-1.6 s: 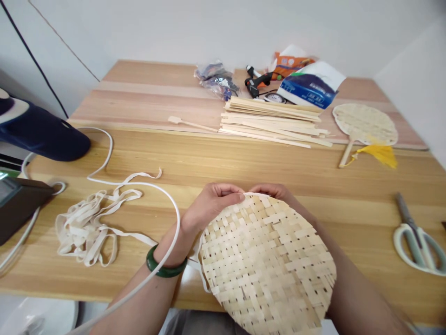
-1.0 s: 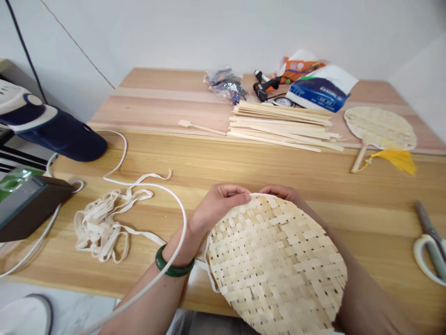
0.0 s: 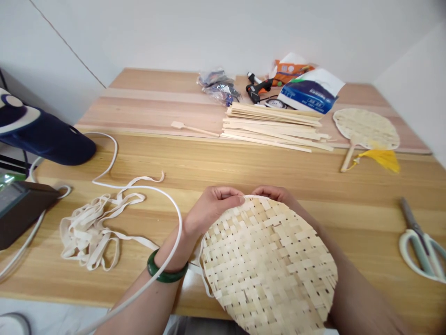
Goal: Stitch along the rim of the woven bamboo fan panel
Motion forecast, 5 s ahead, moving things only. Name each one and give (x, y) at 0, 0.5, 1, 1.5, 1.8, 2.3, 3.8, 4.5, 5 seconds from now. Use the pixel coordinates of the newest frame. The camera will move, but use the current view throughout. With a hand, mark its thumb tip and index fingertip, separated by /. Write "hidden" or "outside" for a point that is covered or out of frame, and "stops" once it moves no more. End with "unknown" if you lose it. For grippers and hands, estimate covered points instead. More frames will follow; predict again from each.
round woven bamboo fan panel: (269, 267) (268, 268) (267, 267) (266, 268) (264, 269) (257, 273) (251, 261) (249, 256) (248, 255)
sewing needle with thin thread: hidden hidden hidden hidden (261, 194) (246, 199) hidden (254, 199) (250, 198)
right hand: (253, 210)/(251, 204) (253, 208)/(251, 202) (253, 209)/(251, 203) (252, 204)/(251, 201) (272, 188)/(267, 189) (248, 200)/(246, 204) unknown

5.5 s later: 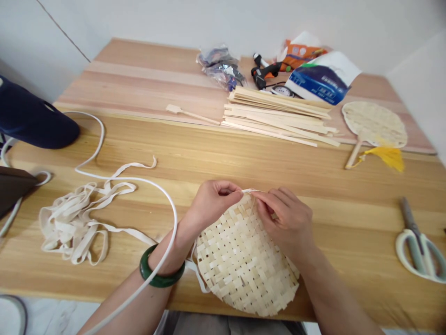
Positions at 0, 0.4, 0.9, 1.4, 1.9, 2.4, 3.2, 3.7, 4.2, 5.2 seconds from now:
round woven bamboo fan panel: (247, 254) (247, 254) (247, 255) (247, 258) (244, 265) (248, 260) (247, 246) (252, 242) (267, 267) (266, 270)
sewing needle with thin thread: (251, 193) (251, 193) (251, 193) (250, 193) hidden hidden (247, 191) hidden hidden (271, 181)
left hand: (245, 193)/(244, 200) (245, 194)/(244, 200) (245, 193)/(244, 200) (245, 195)/(244, 201) (242, 198)/(239, 206) (242, 194)/(239, 200) (238, 185)/(236, 189) (237, 182)/(234, 187) (249, 194)/(244, 198) (247, 194)/(245, 198)
right hand: (261, 199)/(252, 197) (262, 199)/(251, 196) (262, 201)/(250, 197) (262, 200)/(252, 199) (263, 205)/(249, 208) (255, 198)/(249, 203) (256, 198)/(256, 208) (358, 247)/(346, 232) (257, 191)/(252, 197) (295, 156)/(295, 162)

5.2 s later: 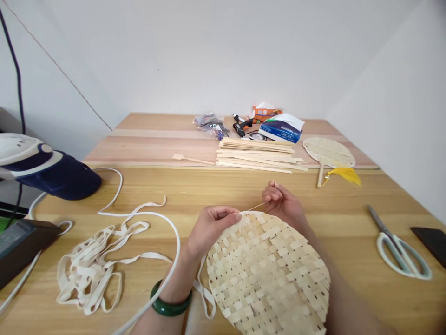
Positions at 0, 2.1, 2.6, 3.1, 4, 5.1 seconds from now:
round woven bamboo fan panel: (268, 276) (263, 267) (267, 267) (272, 275) (269, 273) (271, 277)

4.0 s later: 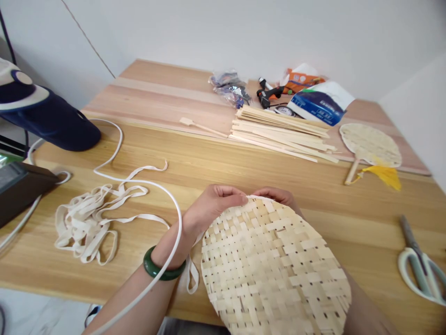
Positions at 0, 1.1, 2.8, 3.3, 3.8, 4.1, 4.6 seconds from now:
round woven bamboo fan panel: (275, 272) (277, 277) (280, 253) (280, 253) (275, 255) (275, 256) (274, 263)

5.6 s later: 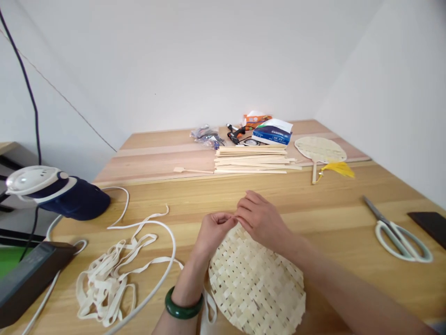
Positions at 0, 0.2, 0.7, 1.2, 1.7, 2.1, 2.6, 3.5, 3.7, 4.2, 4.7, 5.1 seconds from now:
round woven bamboo fan panel: (257, 281) (254, 279) (253, 274) (254, 275) (253, 272) (252, 270) (252, 270) (253, 281) (254, 277) (254, 274) (248, 255) (246, 256)
sewing needle with thin thread: hidden (235, 214) (262, 209) (296, 203) (240, 218) (239, 219) (241, 219) hidden hidden hidden hidden hidden
left hand: (239, 219)/(240, 222) (237, 221)/(235, 228) (235, 220)/(235, 226) (236, 219)/(235, 225) (236, 218)/(236, 224) (236, 217)/(237, 224) (236, 218)/(237, 224) (235, 222)/(235, 228) (236, 221)/(235, 227) (235, 218)/(236, 221) (225, 210)/(224, 216) (225, 210)/(224, 214)

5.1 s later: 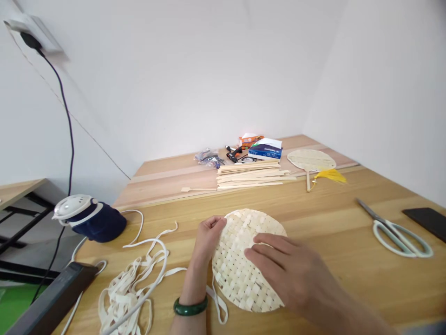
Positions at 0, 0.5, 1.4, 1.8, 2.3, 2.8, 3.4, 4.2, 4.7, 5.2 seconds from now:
round woven bamboo fan panel: (251, 261) (270, 285) (264, 259) (265, 266) (263, 264) (267, 268) (261, 272) (262, 274) stops
sewing needle with thin thread: hidden hidden (251, 207) (271, 198) (292, 190) (276, 199) (243, 222) (245, 221) hidden hidden
left hand: (228, 219)/(229, 224) (238, 226)/(237, 230) (242, 225)/(242, 230) (242, 225)/(242, 231) (236, 223)/(236, 227) (240, 226)/(240, 231) (246, 229)/(247, 236) (239, 222)/(247, 228) (246, 228)/(247, 236) (247, 228)/(247, 232)
right hand: (265, 260)/(249, 254) (262, 226)/(262, 237) (251, 197)/(252, 201) (271, 184)/(272, 187) (290, 183)/(290, 184) (274, 188)/(275, 191) (246, 228)/(247, 227) (250, 230)/(253, 231) stops

